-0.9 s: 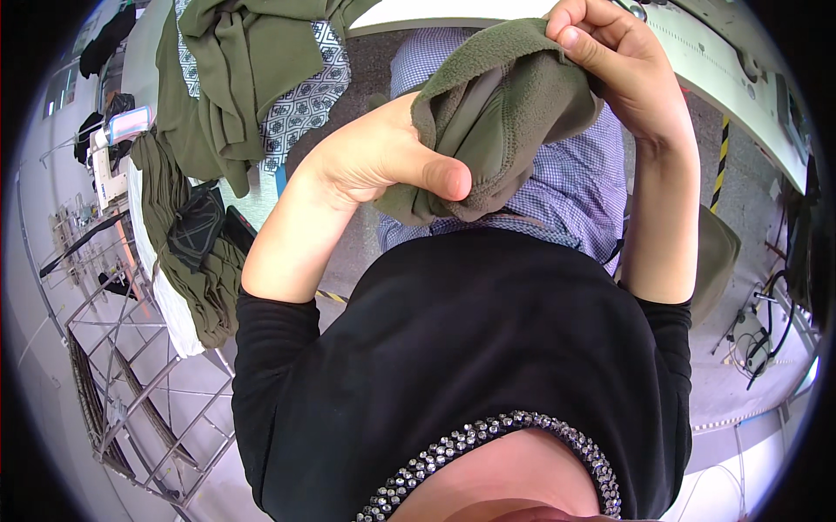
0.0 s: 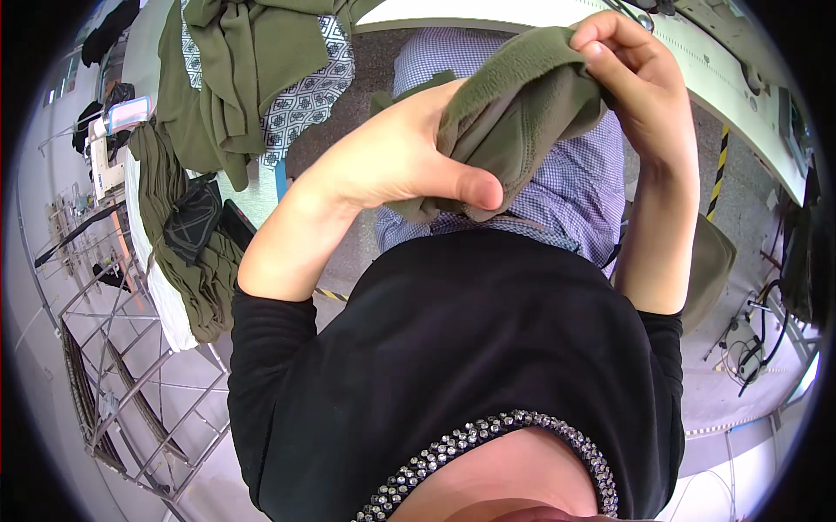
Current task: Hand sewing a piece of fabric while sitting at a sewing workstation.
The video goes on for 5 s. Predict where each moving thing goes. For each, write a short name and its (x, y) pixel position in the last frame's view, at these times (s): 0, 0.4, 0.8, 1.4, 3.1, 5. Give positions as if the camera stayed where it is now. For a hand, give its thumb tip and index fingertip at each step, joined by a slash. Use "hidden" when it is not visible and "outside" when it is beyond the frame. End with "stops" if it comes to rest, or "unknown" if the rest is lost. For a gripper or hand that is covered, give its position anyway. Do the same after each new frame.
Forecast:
olive green fleece garment: (509, 128) (504, 177) (471, 191) (465, 193) (458, 191) (472, 196)
thin sewing needle: hidden (546, 320) (524, 324) (514, 319) (521, 313) (493, 193)
left hand: (515, 209)/(545, 103) (445, 159)/(451, 146) (444, 205)/(439, 210) (433, 220)/(435, 234) (442, 231)/(441, 235) (442, 224)/(439, 224)
right hand: (581, 47)/(577, 46) (566, 292)/(569, 278) (540, 308)/(531, 303) (525, 312)/(526, 299) (531, 301)/(534, 293) (525, 197)/(523, 176)

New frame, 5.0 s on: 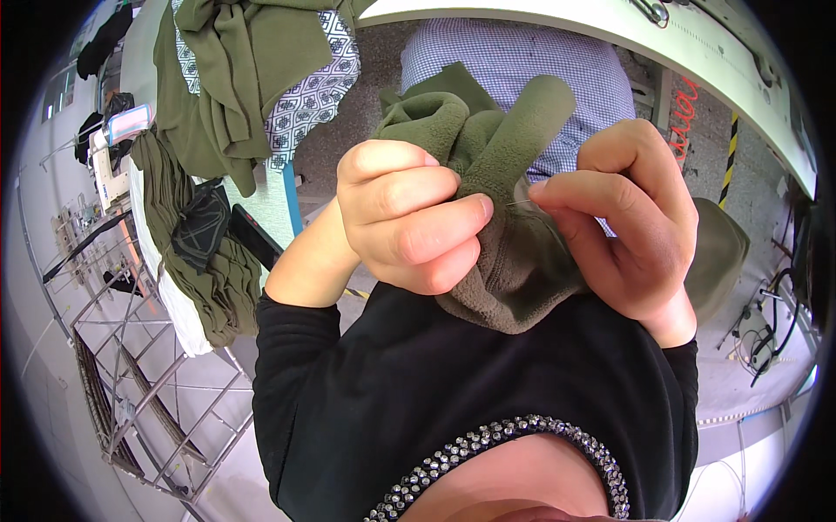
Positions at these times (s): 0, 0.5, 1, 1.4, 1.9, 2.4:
olive green fleece garment: (496, 202) (498, 202) (515, 211) (530, 172) stops
left hand: (465, 232)/(463, 233) (467, 230)/(464, 231) (488, 184)/(499, 167) (504, 171)/(519, 145) (549, 151)/(548, 150) (534, 166)/(542, 155)
right hand: (553, 203)/(554, 184) (557, 209)/(545, 185) (547, 171)/(535, 143) (520, 143)/(491, 134) (554, 122)/(507, 115) (545, 131)/(504, 123)

